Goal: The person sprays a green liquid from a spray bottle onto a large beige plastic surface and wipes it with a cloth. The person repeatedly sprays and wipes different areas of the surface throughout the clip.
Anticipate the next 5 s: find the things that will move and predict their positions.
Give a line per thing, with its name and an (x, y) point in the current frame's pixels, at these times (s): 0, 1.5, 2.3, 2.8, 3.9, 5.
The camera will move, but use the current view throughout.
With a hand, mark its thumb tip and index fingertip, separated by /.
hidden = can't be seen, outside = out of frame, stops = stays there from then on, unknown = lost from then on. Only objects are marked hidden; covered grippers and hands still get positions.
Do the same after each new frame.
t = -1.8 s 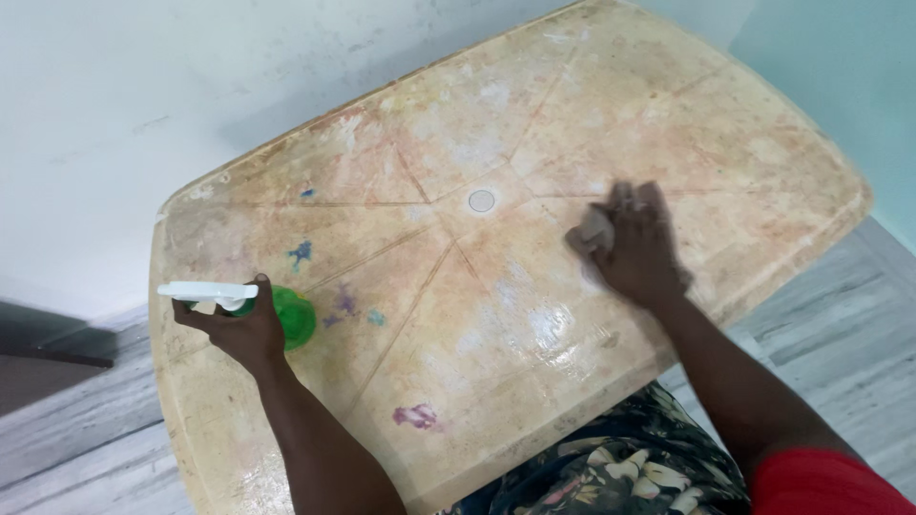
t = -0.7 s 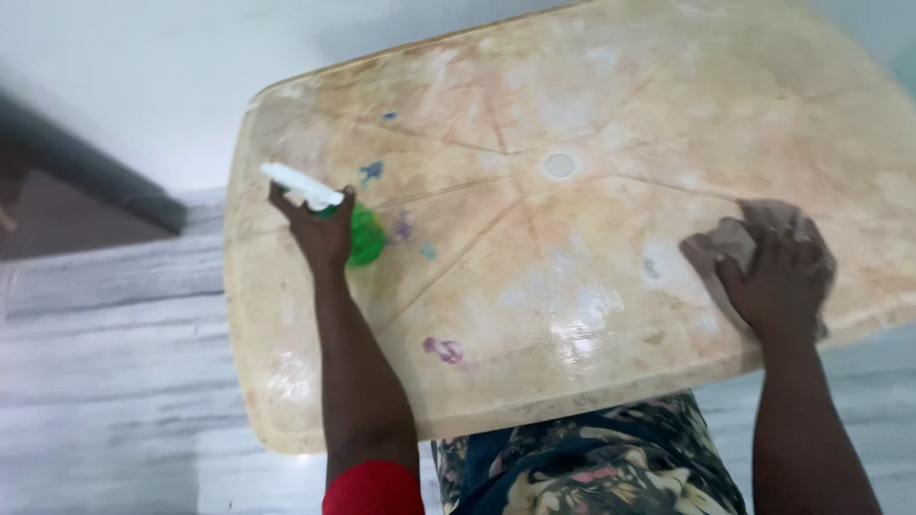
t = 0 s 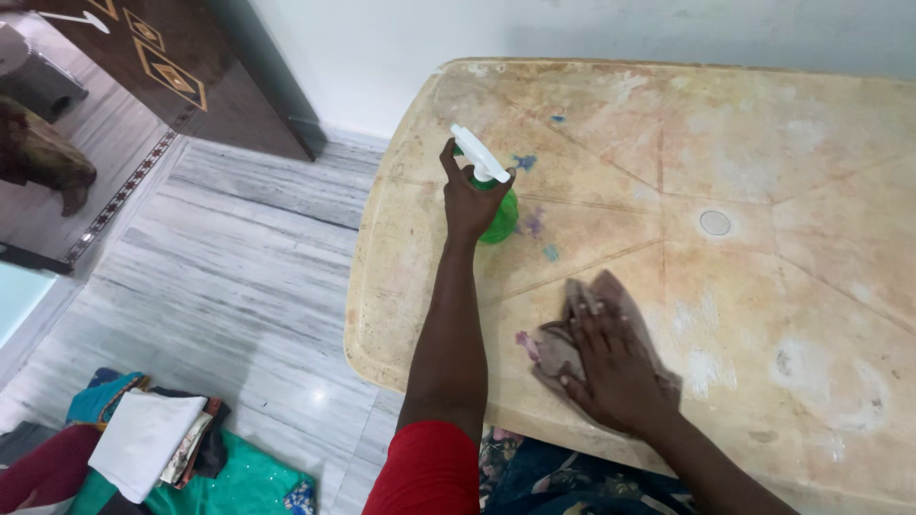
green spray bottle with white trigger: (491, 196) (494, 209) (490, 210) (490, 210) (477, 212) (477, 213)
gray-brown wiping cloth: (601, 348) (615, 317) (677, 230) (819, 284) outside (682, 342)
left hand: (514, 174)/(453, 139) (514, 183)/(455, 147) (511, 188)/(456, 149) (509, 187)/(459, 149) (490, 190)/(450, 160) (492, 193)/(447, 156)
right hand: (561, 375)/(576, 315) (579, 329)/(600, 282) (651, 227)/(676, 193) (789, 268)/(837, 250) outside (632, 356)/(667, 306)

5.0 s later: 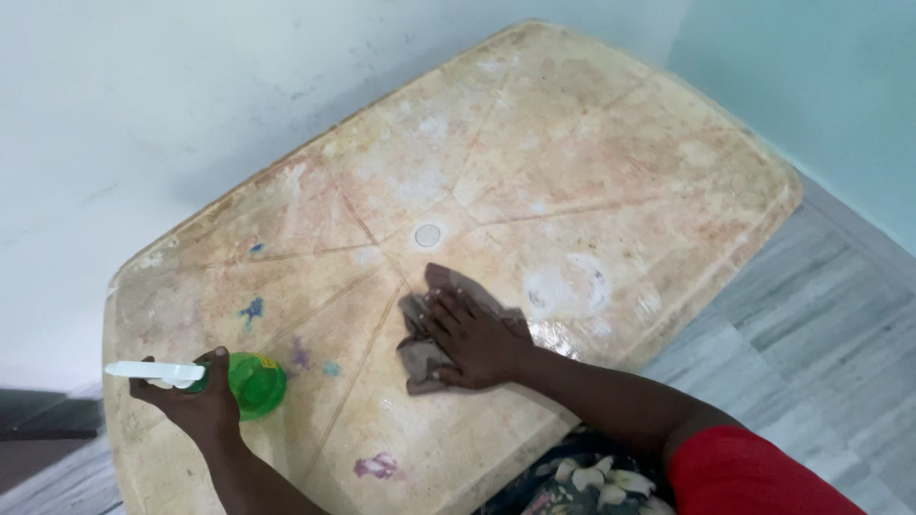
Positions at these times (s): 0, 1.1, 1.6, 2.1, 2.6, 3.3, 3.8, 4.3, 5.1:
gray-brown wiping cloth: (458, 329) (571, 312) (450, 403) (625, 254) (483, 349) (401, 242) (598, 157) (644, 218) (377, 266)
left hand: (222, 355)/(146, 366) (232, 340)/(143, 355) (229, 340)/(144, 353) (236, 339)/(149, 353) (230, 340)/(143, 358) (235, 344)/(153, 356) (235, 343)/(150, 355) (238, 339)/(152, 351) (232, 354)/(158, 359)
right hand: (437, 372)/(429, 313) (542, 345)/(532, 290) (440, 436)/(410, 392) (600, 265)/(605, 224) (459, 387)/(450, 330) (377, 260)/(371, 216) (566, 158)/(599, 121) (611, 217)/(644, 181) (364, 299)/(343, 270)

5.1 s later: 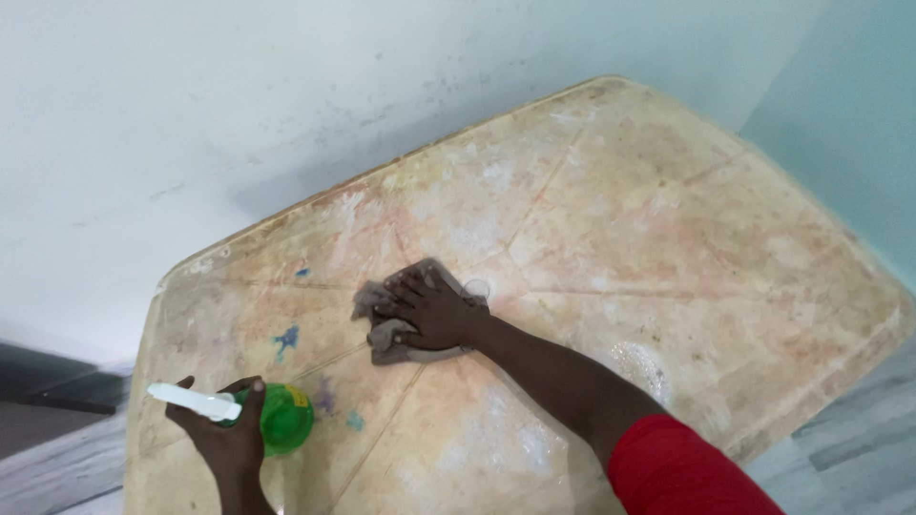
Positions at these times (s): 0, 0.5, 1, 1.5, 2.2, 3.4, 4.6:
green spray bottle with white trigger: (255, 413) (258, 413) (268, 393) (241, 407) (239, 410) (237, 431) (241, 438)
gray-brown wiping cloth: (419, 310) (648, 177) (754, 280) (623, 367) (367, 373) (362, 455) (532, 452)
left hand: (262, 383)/(191, 377) (257, 388)/(192, 387) (273, 366)/(196, 364) (247, 372)/(164, 377) (248, 377)/(162, 383) (241, 395)/(163, 399) (243, 402)/(150, 414)
right hand: (401, 343)/(385, 309) (621, 177)/(634, 148) (732, 258)/(756, 238) (607, 393)/(587, 349) (354, 404)/(325, 367) outside/(325, 461) (498, 510)/(492, 429)

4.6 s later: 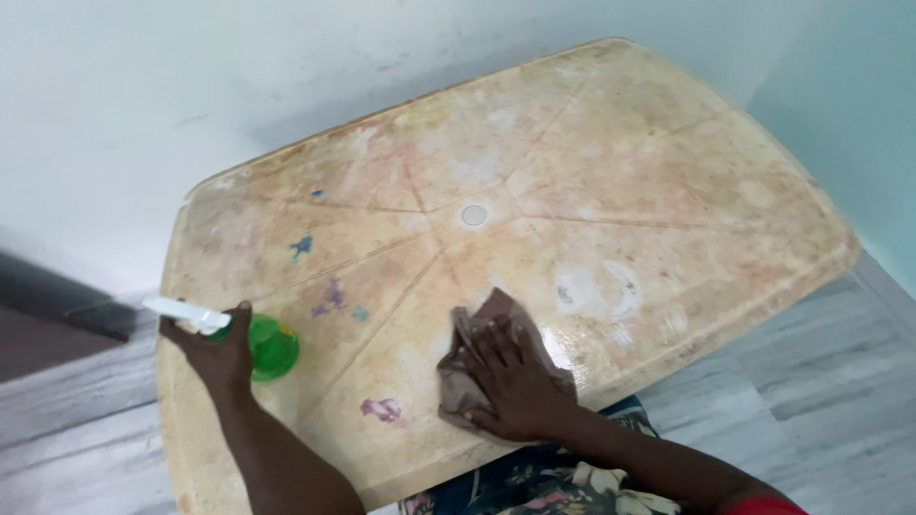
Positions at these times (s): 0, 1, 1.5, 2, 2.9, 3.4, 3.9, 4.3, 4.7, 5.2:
gray-brown wiping cloth: (501, 363) (711, 248) (496, 339) (625, 260) (447, 297) (427, 264) (630, 171) (648, 222) (583, 301) (508, 203)
left hand: (246, 307)/(163, 307) (245, 305)/(170, 300) (247, 302)/(167, 302) (248, 305)/(174, 299) (253, 303)/(173, 301) (251, 313)/(181, 306) (245, 317)/(180, 311) (246, 308)/(178, 301) (245, 308)/(166, 306) (251, 310)/(181, 305)
right hand: (467, 408)/(467, 343) (672, 245)/(706, 214) (467, 378)/(462, 318) (598, 269)/(615, 226) (414, 322)/(428, 270) (402, 292)/(398, 249) (600, 174)/(615, 144) (618, 224)/(639, 192) (553, 319)/(567, 271) (481, 209)/(490, 177)

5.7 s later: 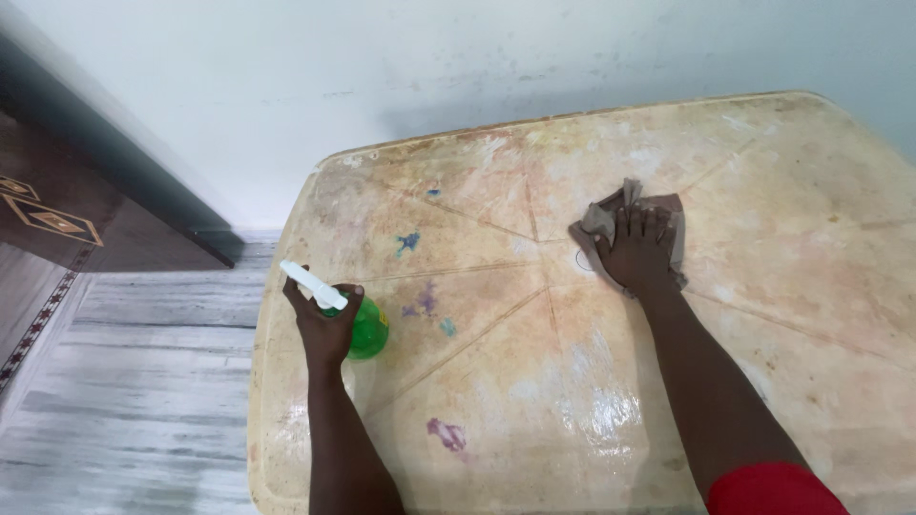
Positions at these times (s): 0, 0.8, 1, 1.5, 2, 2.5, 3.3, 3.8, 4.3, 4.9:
gray-brown wiping cloth: (633, 239) (558, 363) (535, 279) (520, 220) (529, 343) (492, 387) (650, 214) outside (754, 395) (596, 443)
right hand: (599, 237)/(623, 208) (527, 379)/(535, 327) (504, 292)/(520, 247) (489, 229)/(513, 192) (497, 370)/(507, 316) (461, 413)/(457, 356) (619, 211)/(643, 181) (886, 340)/outside (700, 393)/(729, 350) (563, 473)/(560, 417)

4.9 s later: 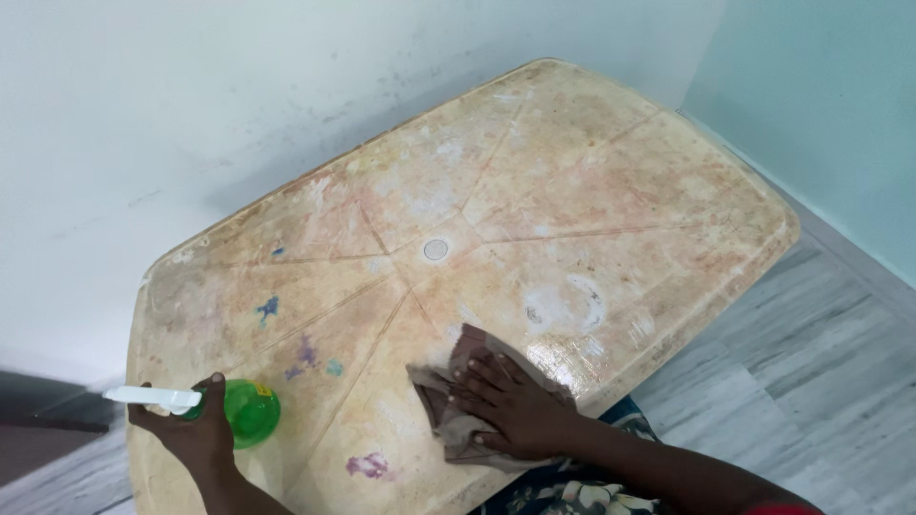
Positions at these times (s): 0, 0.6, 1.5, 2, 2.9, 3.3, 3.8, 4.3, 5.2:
gray-brown wiping cloth: (487, 396) (631, 259) (461, 236) (403, 369) (587, 219) (587, 198) (509, 293) (472, 355) (521, 197)
left hand: (221, 382)/(142, 393) (216, 386)/(141, 393) (229, 372)/(147, 383) (228, 366)/(142, 375) (229, 369)/(149, 377) (231, 373)/(161, 375) (229, 365)/(144, 379) (234, 363)/(150, 374) (231, 363)/(155, 368)
right hand: (472, 437)/(450, 392) (605, 262)/(615, 226) (436, 248)/(438, 215) (387, 409)/(366, 373) (558, 218)/(568, 188) (557, 195)/(573, 167) (487, 314)/(484, 274) (456, 389)/(430, 343) (492, 203)/(500, 172)

